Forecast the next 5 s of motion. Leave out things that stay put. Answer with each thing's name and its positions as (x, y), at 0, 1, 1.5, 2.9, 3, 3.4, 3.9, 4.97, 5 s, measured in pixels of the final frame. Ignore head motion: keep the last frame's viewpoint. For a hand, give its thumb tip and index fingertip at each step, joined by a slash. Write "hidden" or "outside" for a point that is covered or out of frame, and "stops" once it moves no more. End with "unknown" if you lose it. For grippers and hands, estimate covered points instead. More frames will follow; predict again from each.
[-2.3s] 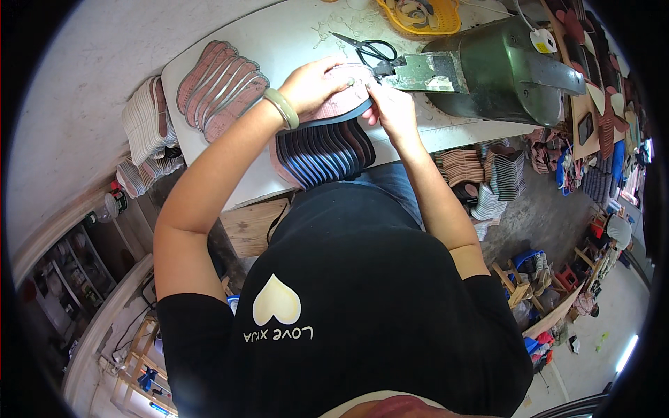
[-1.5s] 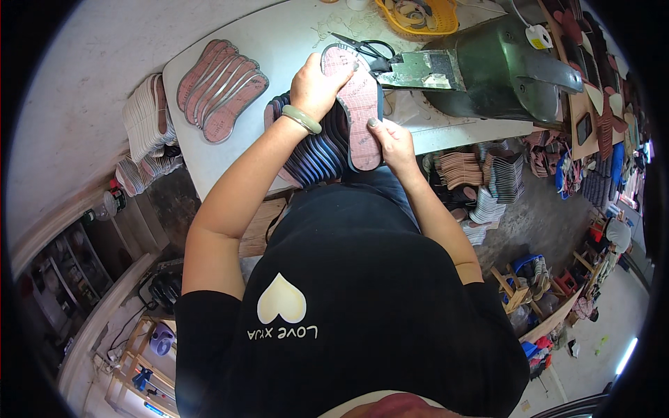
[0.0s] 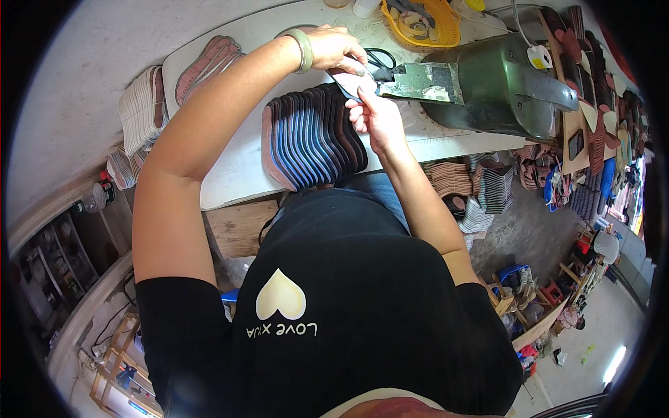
pink insole with dark edging: (343, 71) (357, 130) (365, 102) (240, 97) (233, 91) (227, 96) stops
pink insole with dark edging: (269, 148) (269, 148) (269, 148) (269, 148) (269, 148) (248, 170) (292, 150) (377, 67) (374, 67)
left hand: (358, 74)/(358, 66) (360, 87)/(350, 70) (359, 58)/(338, 49) (246, 109)/(248, 91) (241, 97)/(242, 80) (273, 147)/(263, 133) (319, 140)/(320, 137) (348, 65)/(351, 70) (345, 64)/(349, 71)
right hand: (362, 89)/(348, 104) (360, 151)/(356, 138) (374, 121)/(371, 110) (336, 153)/(331, 150) (331, 154)/(326, 151) (312, 157)/(310, 153) (336, 143)/(333, 132) (356, 127)/(347, 132) (356, 124)/(346, 130)

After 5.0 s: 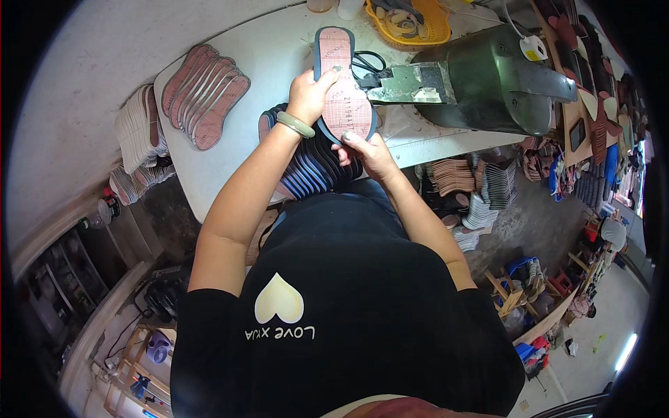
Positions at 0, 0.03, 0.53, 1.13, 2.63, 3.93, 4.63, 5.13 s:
pink insole with dark edging: (342, 87) (339, 87) (320, 86) (311, 122) (336, 97) (296, 122) (354, 126) (350, 101)
left hand: (332, 72)/(337, 76) (330, 71)/(335, 78) (337, 86)/(349, 72) (335, 99)/(336, 85) (315, 52)/(294, 59) (339, 86)/(348, 69) (345, 77)/(326, 67) (342, 56)/(318, 46)
right hand: (346, 135)/(337, 141) (345, 133)/(336, 139) (345, 108)/(336, 123) (356, 96)/(352, 117) (368, 136)/(356, 149) (355, 92)/(346, 111) (367, 146)/(364, 136) (363, 114)/(359, 105)

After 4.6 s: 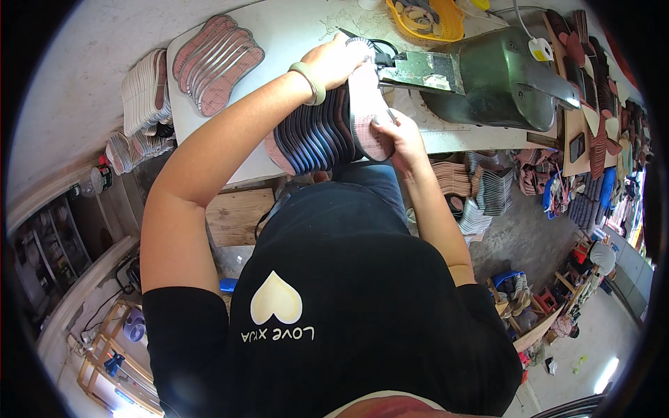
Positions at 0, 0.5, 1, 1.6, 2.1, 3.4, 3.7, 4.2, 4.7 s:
pink insole with dark edging: (366, 100) (365, 80) (283, 83) (232, 84) stops
pink insole with dark edging: (275, 149) (275, 149) (275, 149) (273, 129) (310, 99) (355, 66) (352, 68) (330, 67) (330, 104)
left hand: (362, 56)/(344, 46) (361, 38)/(339, 28) (269, 89)/(274, 84) (278, 134)/(264, 124) (302, 119)/(310, 107) (351, 52)/(351, 54) (359, 40)/(345, 19) (353, 64)/(360, 53) (356, 75)/(353, 60)
right hand: (376, 124)/(373, 115) (375, 92)/(372, 85) (308, 115)/(312, 112) (318, 134)/(317, 130) (332, 124)/(328, 113) (362, 113)/(351, 124) (358, 97)/(351, 107) (365, 79)/(356, 93) (371, 86)/(365, 99)

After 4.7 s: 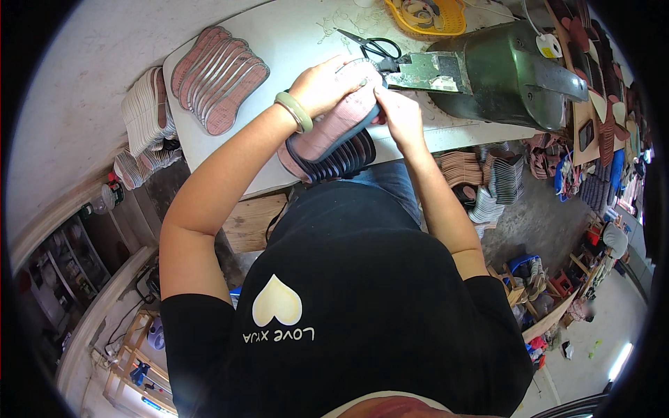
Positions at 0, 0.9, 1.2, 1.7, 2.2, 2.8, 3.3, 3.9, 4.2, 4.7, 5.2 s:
pink insole with dark edging: (337, 115) (366, 93) (362, 81) (356, 70) (335, 77) (362, 123) (369, 94) (276, 97) (245, 96) (242, 102) (242, 102)
pink insole with dark edging: (287, 161) (287, 161) (287, 161) (287, 161) (287, 161) (287, 161) (287, 161) (287, 161) (287, 161) (298, 129) (327, 122)
left hand: (360, 83)/(355, 65) (344, 48)/(324, 53) (331, 36)/(316, 44) (364, 66)/(371, 49) (360, 68)/(363, 58) (366, 82)/(353, 65) (363, 49)/(340, 37) (261, 105)/(259, 91) (242, 103)/(234, 84) (301, 135)/(277, 119) (331, 116)/(342, 110)
right hand: (376, 92)/(372, 105) (379, 92)/(385, 96) (383, 128)/(366, 137) (366, 90)/(350, 102) (373, 78)/(361, 97) (366, 150)/(360, 138) (384, 115)/(378, 104) (323, 129)/(320, 121) (333, 136)/(328, 130) (309, 145)/(307, 134) (342, 130)/(347, 104)

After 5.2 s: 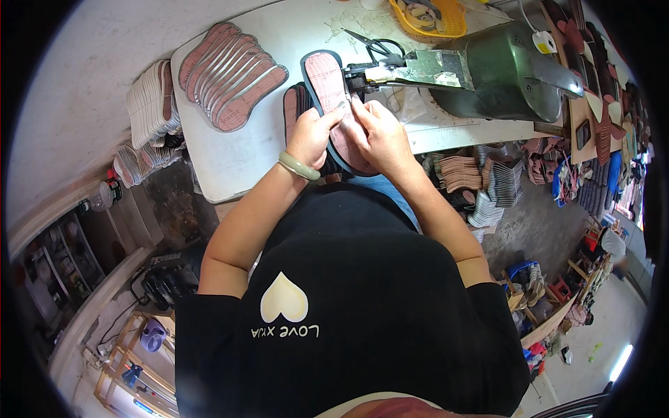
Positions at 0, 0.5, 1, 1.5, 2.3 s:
pink insole with dark edging: (338, 110) (378, 64) (371, 55) (357, 55) (354, 99)
left hand: (340, 107)/(350, 102) (368, 63)/(364, 54) (357, 48)/(358, 56) (370, 69)/(373, 58) (367, 77)/(359, 61)
right hand: (350, 121)/(356, 96) (386, 89)/(391, 79) (371, 109)/(361, 117) (373, 88)/(367, 99) (382, 90)/(375, 101)

